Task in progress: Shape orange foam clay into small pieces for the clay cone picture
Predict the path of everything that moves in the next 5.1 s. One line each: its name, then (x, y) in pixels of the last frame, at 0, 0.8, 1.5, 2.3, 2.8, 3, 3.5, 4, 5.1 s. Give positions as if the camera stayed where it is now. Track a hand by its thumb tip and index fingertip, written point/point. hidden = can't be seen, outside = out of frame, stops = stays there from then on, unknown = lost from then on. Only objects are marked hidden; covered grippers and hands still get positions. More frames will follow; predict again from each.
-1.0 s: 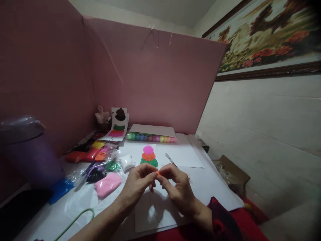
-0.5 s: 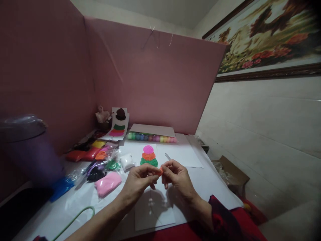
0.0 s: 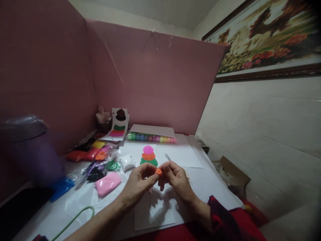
left hand: (161, 173)/(160, 174) (157, 170)/(156, 170) (160, 171)/(159, 174) (156, 169)/(154, 167) (158, 171)/(158, 168) (158, 169)/(159, 173) (158, 171)/(158, 175) (158, 173)/(158, 173) (158, 171)/(160, 175)
right hand: (162, 167)/(161, 172) (160, 170)/(163, 170) (160, 169)/(160, 171) (162, 167)/(162, 169) (159, 167)/(159, 170) (157, 174)/(157, 169) (157, 176)/(157, 176) (162, 166)/(163, 167) (157, 178)/(155, 173)

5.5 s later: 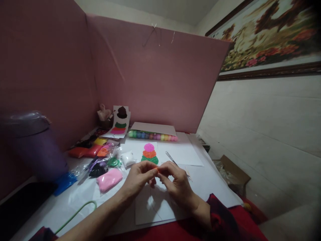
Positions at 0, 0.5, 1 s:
left hand: (160, 169)/(159, 170) (157, 166)/(155, 164) (157, 167)/(153, 166)
right hand: (159, 173)/(157, 173) (160, 167)/(160, 166) (159, 170)/(157, 167)

